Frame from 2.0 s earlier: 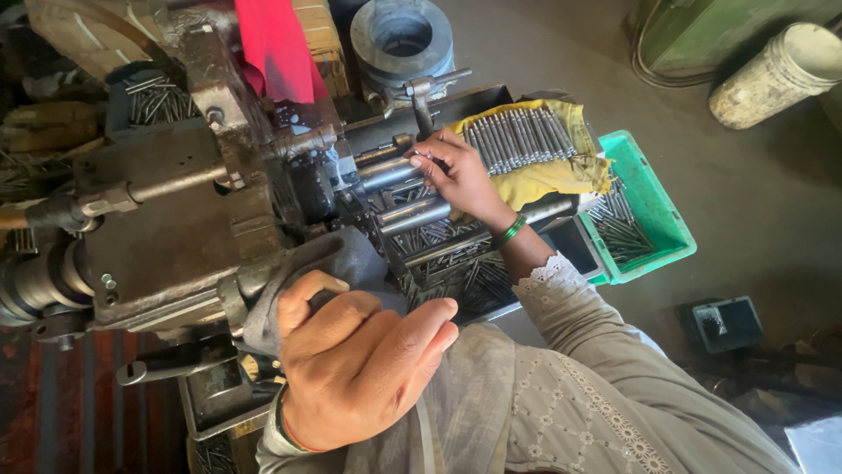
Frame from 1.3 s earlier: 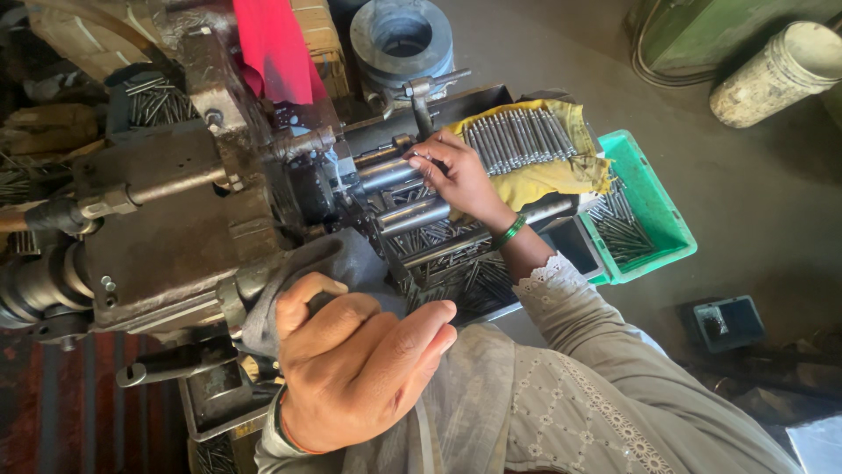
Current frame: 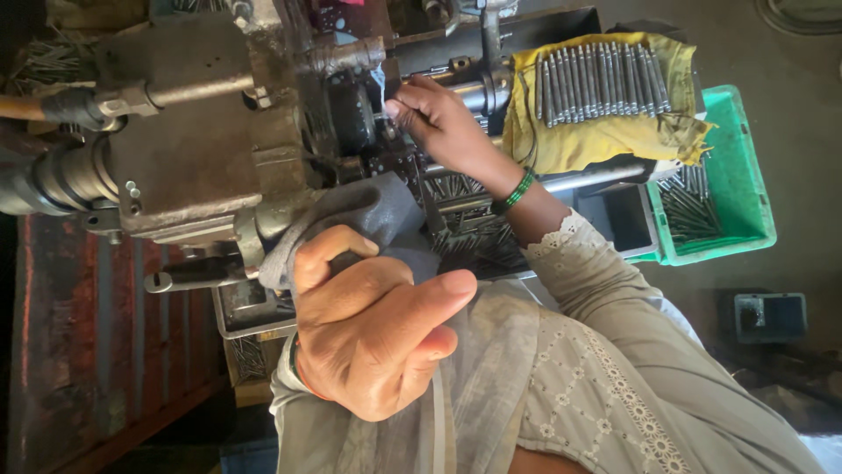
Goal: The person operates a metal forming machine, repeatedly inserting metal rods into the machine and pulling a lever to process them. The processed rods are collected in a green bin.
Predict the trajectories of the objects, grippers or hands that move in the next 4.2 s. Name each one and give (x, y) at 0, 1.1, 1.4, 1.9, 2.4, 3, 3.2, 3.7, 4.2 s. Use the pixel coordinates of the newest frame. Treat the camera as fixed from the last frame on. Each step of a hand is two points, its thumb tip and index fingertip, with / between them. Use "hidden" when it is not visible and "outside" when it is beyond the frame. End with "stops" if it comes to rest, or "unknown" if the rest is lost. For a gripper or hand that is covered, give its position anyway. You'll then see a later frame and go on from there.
machine lever wrapped in grey cloth: (345, 221) (358, 191) (361, 191) (364, 192) (358, 201) (377, 215) (375, 218) (355, 227) (347, 231)
thin steel rod: hidden hidden (428, 90) (411, 94) (387, 102) (395, 110) (393, 113) (388, 115) (386, 116)
left hand: (469, 332)/(456, 272) (470, 296)/(461, 260) (476, 300)/(464, 263) (483, 295)/(471, 263) (499, 301)/(478, 267) (469, 301)/(487, 282) (470, 291)/(489, 274) (462, 287)/(488, 273) (461, 291)/(485, 276)
right hand: (387, 110)/(405, 117) (391, 94)/(407, 100) (438, 82)/(446, 92) (444, 78)/(432, 71) (424, 118)/(394, 85) (445, 156)/(403, 108) (446, 160)/(404, 112) (437, 164)/(399, 115) (436, 167)/(397, 116)

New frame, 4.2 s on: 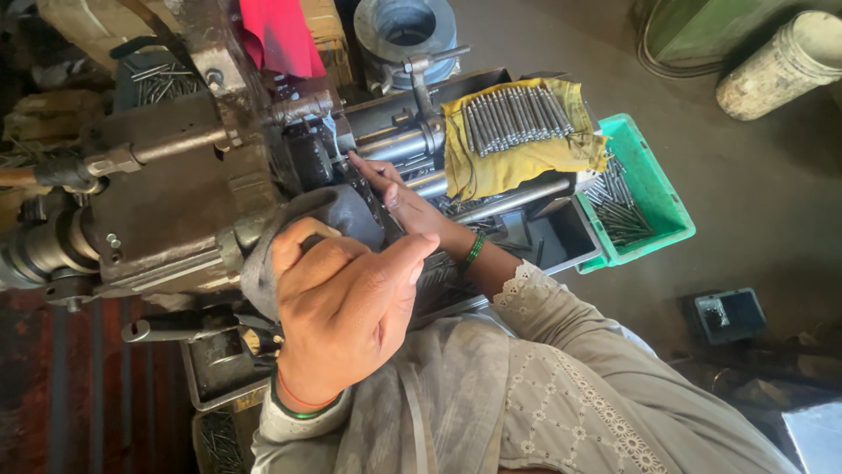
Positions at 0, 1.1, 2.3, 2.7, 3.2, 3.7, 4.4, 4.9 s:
left hand: (413, 261)/(425, 236) (412, 266)/(421, 241) (420, 269)/(425, 243) (416, 270)/(427, 246) (416, 270)/(425, 246) (416, 270)/(425, 246) (421, 271)/(432, 249) (418, 279)/(436, 254)
right hand: (389, 193)/(351, 159) (388, 191)/(350, 157) (386, 193)/(350, 156) (387, 193)/(351, 158) (386, 195)/(352, 159) (386, 195)/(351, 160) (440, 146)/(439, 137) (480, 109)/(488, 96)

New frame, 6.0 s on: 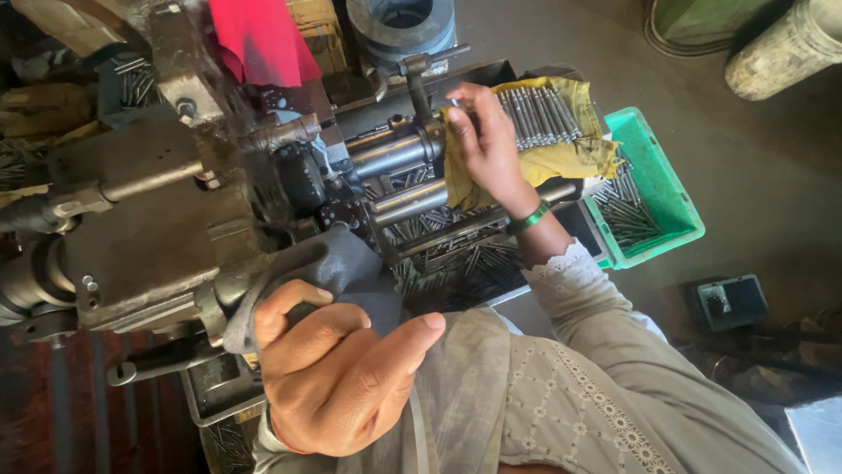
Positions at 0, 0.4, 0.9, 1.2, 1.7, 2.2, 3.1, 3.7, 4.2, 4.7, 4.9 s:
machine lever wrapped in grey cloth: (308, 270) (306, 272) (305, 273) (304, 276) (295, 279) (295, 281) (298, 285) (296, 284) (295, 288) (317, 287) (317, 287)
thin steel rod: (457, 108) (432, 115) (423, 120) (422, 120) (420, 121) (419, 122) (417, 123) (390, 142) hidden hidden hidden
left hand: (417, 334)/(429, 311) (419, 337)/(427, 314) (416, 323)/(425, 307) (408, 314)/(419, 294) (410, 305)/(414, 287) (409, 300)/(414, 285) (407, 299)/(409, 283) (400, 313)/(399, 289) (405, 324)/(411, 305) (408, 338)/(417, 321) (407, 334)/(414, 320)
right hand: (453, 112)/(455, 97) (423, 122)/(420, 109) (416, 128)/(416, 113) (416, 129)/(416, 114) (413, 129)/(414, 116) (413, 131)/(412, 117) (411, 132)/(411, 117) (387, 149)/(390, 143) (335, 175)/(354, 179) stops

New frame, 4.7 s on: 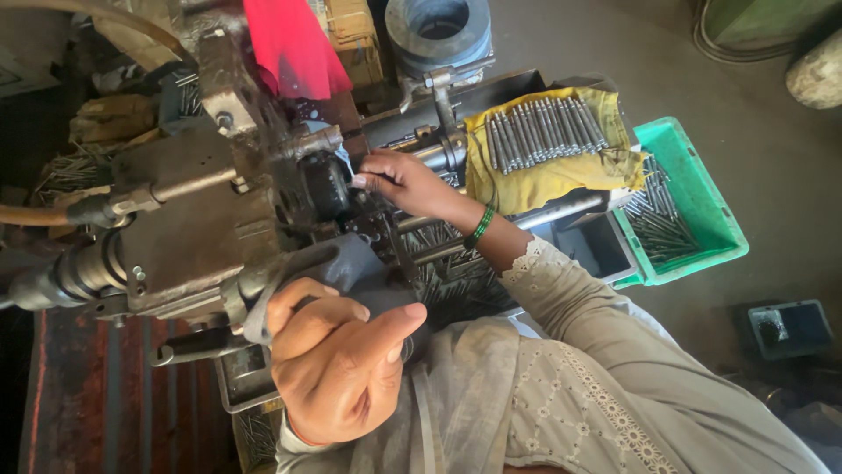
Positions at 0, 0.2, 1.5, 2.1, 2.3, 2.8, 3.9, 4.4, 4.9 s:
thin steel rod: hidden hidden (384, 169) (375, 169) (364, 176) (352, 185) stops
left hand: (402, 324)/(408, 307) (401, 321)/(405, 306) (404, 325)/(399, 303) (409, 369)/(389, 315) (410, 349)/(395, 313) (412, 331)/(411, 315) (402, 312)/(398, 289) (401, 306)/(406, 290) (396, 305)/(401, 290)
right hand: (356, 184)/(369, 181) (356, 183)/(367, 181) (409, 153)/(399, 151) (394, 162)/(383, 153) (387, 174)/(373, 153) (384, 190)/(351, 159) (391, 185)/(355, 156) (387, 189)/(353, 162) (384, 191)/(351, 163)

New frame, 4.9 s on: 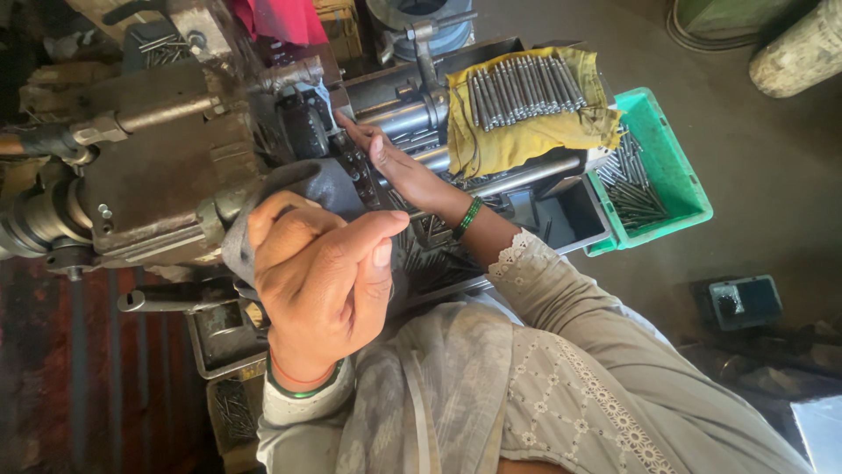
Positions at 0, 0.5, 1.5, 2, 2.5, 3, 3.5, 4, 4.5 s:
machine lever wrapped in grey cloth: (295, 191) (291, 190) (286, 191) (282, 190) (277, 192) stops

